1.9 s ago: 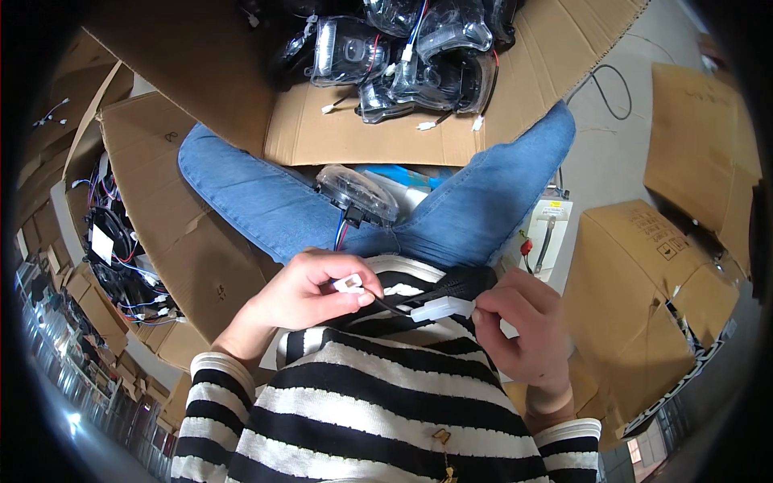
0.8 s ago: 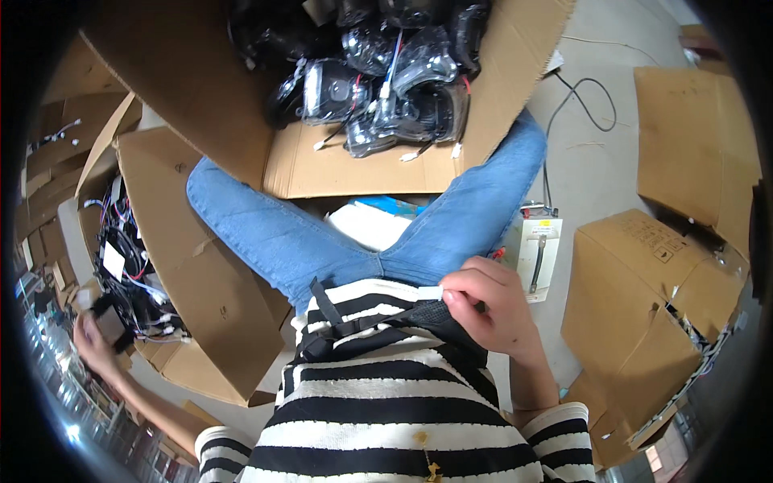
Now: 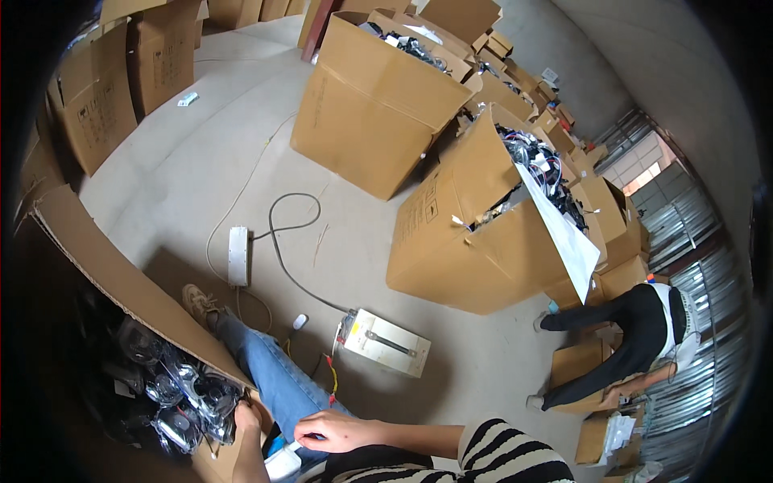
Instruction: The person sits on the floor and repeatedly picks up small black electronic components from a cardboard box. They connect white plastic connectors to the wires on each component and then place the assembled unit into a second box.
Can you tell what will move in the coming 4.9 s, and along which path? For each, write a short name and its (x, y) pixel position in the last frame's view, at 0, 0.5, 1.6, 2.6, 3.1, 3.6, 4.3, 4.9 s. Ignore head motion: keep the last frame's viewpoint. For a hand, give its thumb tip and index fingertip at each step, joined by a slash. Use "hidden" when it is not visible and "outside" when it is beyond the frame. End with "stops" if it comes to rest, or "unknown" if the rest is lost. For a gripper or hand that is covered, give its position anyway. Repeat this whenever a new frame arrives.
black headlight with clear lens: (216, 408) (217, 415) (256, 473) outside outside stops
test cable with white plug: (294, 446) (283, 453) outside hidden hidden (424, 451) outside (298, 481)
left hand: (252, 406)/(247, 406) (251, 442)/(254, 436) outside outside outside outside outside outside
right hand: (303, 442)/(304, 440) (293, 448)/(294, 446) (295, 482)/(296, 480) unknown

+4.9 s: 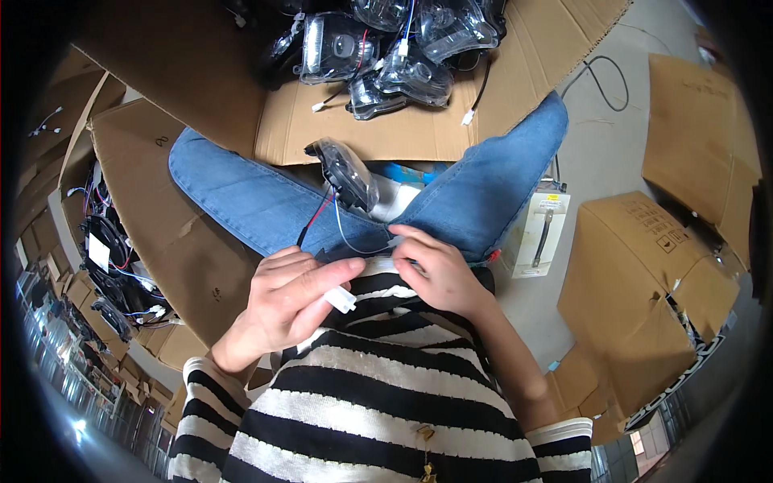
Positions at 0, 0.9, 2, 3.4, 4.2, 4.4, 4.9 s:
black headlight with clear lens: (345, 175) (403, 192) (359, 180) hidden hidden hidden hidden
black headlight with clear lens: (380, 12) (380, 12) (380, 12) (380, 12) (355, 141) (366, 180) (391, 190)
test cable with white plug: (396, 244) (419, 289) (430, 277) (441, 254) (458, 299) (464, 332) (460, 319)
left hand: (332, 295)/(354, 261) (391, 273)/(407, 259) (377, 265)/(394, 245) (349, 104)/(348, 103) (383, 199)/(414, 176) (412, 266)/(426, 255) (412, 284)/(414, 283)
right hand: (403, 262)/(402, 261) (440, 287)/(432, 285) (442, 281)/(441, 287) (450, 261)/(445, 269) (471, 304)/(475, 305) (480, 332)/(477, 330) (479, 324)/(478, 322)

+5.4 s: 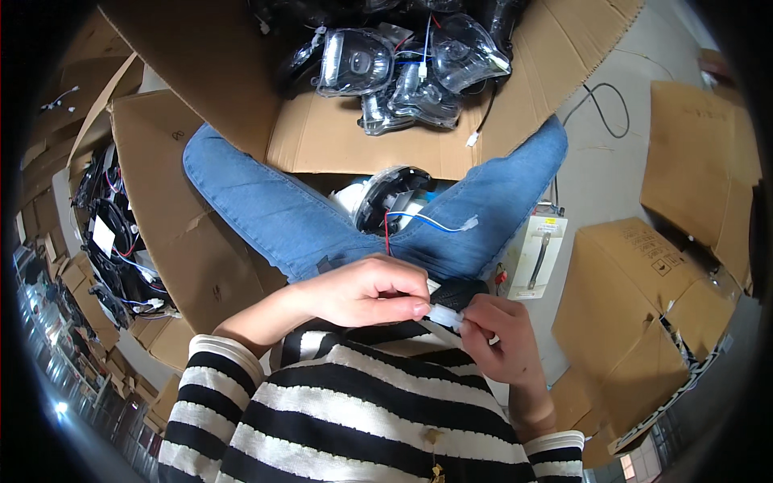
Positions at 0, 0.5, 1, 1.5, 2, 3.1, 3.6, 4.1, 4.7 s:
black headlight with clear lens: (394, 199) (385, 200) (423, 199) (414, 202) (412, 204) (92, 286) (109, 273) stops
black headlight with clear lens: (469, 54) (469, 54) (469, 54) (469, 54) (469, 54) (469, 54) (455, 57) (461, 69) (423, 158)
test cable with white plug: (447, 316) (449, 281) (416, 269) (443, 297) (476, 332) (484, 302) (506, 286) (502, 267) (489, 334)
left hand: (423, 313)/(418, 313) (409, 321)/(405, 324) (399, 266)/(416, 220) (435, 297)/(456, 289) (421, 305)/(433, 301) (72, 332)/(58, 314) (477, 127)/(471, 108) (462, 93)/(470, 90) (444, 260)/(468, 236)
right hand: (464, 328)/(469, 329) (458, 283)/(449, 292) (427, 273)/(418, 271) (422, 308)/(408, 285) (485, 334)/(485, 327) (498, 306)/(498, 306) (514, 296)/(515, 292) (514, 276)/(514, 273) (500, 337)/(504, 334)

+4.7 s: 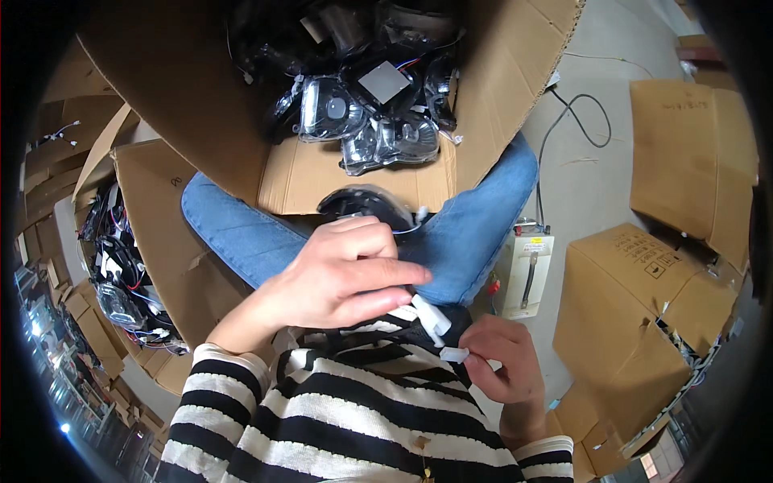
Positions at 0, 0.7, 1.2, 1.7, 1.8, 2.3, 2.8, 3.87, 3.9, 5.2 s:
black headlight with clear lens: (366, 211) (353, 263) (330, 261) (334, 255) (339, 256) (393, 225) (351, 245) (266, 263) (221, 279) hidden
black headlight with gray back plate: (384, 83) (384, 83) (384, 83) (384, 83) (384, 83) (384, 83) (384, 83) (384, 83) (384, 83) (336, 125)
test cable with white plug: (453, 355) (418, 347) (440, 301) (395, 228) (394, 223) (404, 302) (417, 346) (445, 311) (438, 311) (430, 284)
left hand: (400, 292)/(419, 271) (376, 345)/(372, 344) (346, 349)/(348, 351) (374, 385)/(384, 380) (377, 375)/(387, 372) (387, 304)/(401, 287) (375, 320)/(380, 310) (146, 346)/(150, 325) (114, 357)/(113, 339) (343, 99)/(336, 94)
right hand: (464, 358)/(466, 354) (438, 352)/(440, 353) (442, 313)/(441, 320) (403, 236)/(392, 245) (402, 235)/(388, 244) (413, 302)/(402, 310) (431, 347)/(428, 344) (455, 318)/(452, 314) (450, 316)/(446, 310) (442, 290)/(441, 284)

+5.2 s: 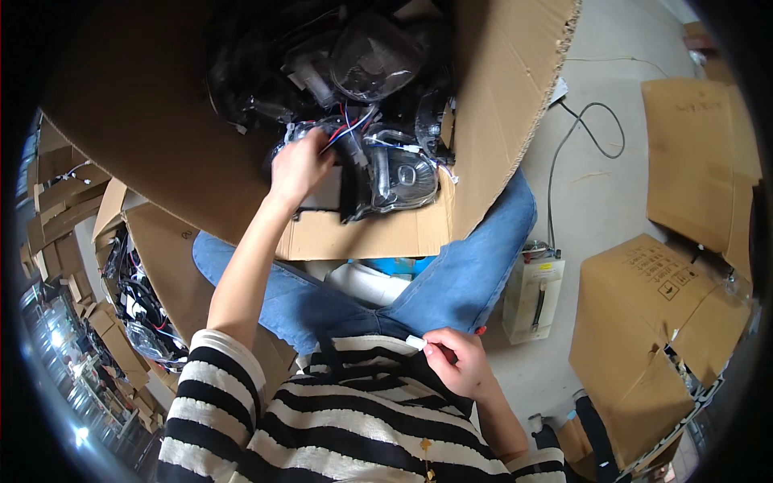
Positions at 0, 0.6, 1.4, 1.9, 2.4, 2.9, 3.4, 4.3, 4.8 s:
black headlight with gray back plate: (326, 184) (333, 289) (327, 322) (325, 306) (326, 305) (305, 306) (312, 315) (316, 337) (193, 331)
test cable with white plug: (415, 343) (399, 374) (408, 382) (378, 387) (394, 361) (379, 395) (374, 410) (357, 394) (428, 366)
left hand: (333, 152)/(325, 146) (319, 282)/(331, 268) (339, 393)/(357, 372) (341, 380)/(343, 373) (339, 356)/(356, 346) (327, 365)/(347, 337) (338, 397)/(362, 379) (323, 406)/(337, 420) (125, 409)/(128, 391)
right hand: (427, 349)/(427, 343) (400, 374)/(399, 370) (418, 385)/(417, 382) (390, 391)/(390, 389) (412, 367)/(411, 370) (395, 397)/(393, 397) (388, 407)/(387, 410) (375, 397)/(375, 398) (439, 367)/(436, 368)

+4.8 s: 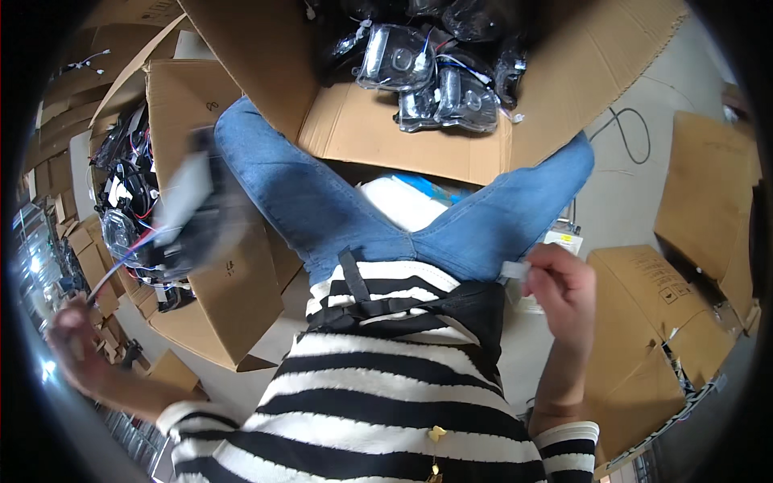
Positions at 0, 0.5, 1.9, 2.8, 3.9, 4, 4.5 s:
black headlight with gray back plate: (191, 205) (84, 255) hidden hidden hidden hidden hidden
black headlight with clear lens: (395, 58) (395, 58) (410, 101) (391, 147) (408, 181) (413, 178) (374, 158)
test cable with white plug: (515, 270) (483, 274) (489, 244) (461, 277) (447, 267) (449, 258) (480, 271)
left hand: (74, 314)/(83, 287) (336, 94)/(336, 69) (405, 94)/(396, 89) (420, 185)/(444, 162) (424, 270)/(408, 286) (431, 256)/(415, 277) (406, 217)/(433, 208)
right hand: (527, 272)/(523, 273) (498, 276)/(497, 277) (505, 249)/(504, 250) (482, 283)/(484, 280) (475, 274)/(481, 275) (475, 262)/(479, 261) (496, 282)/(493, 273)

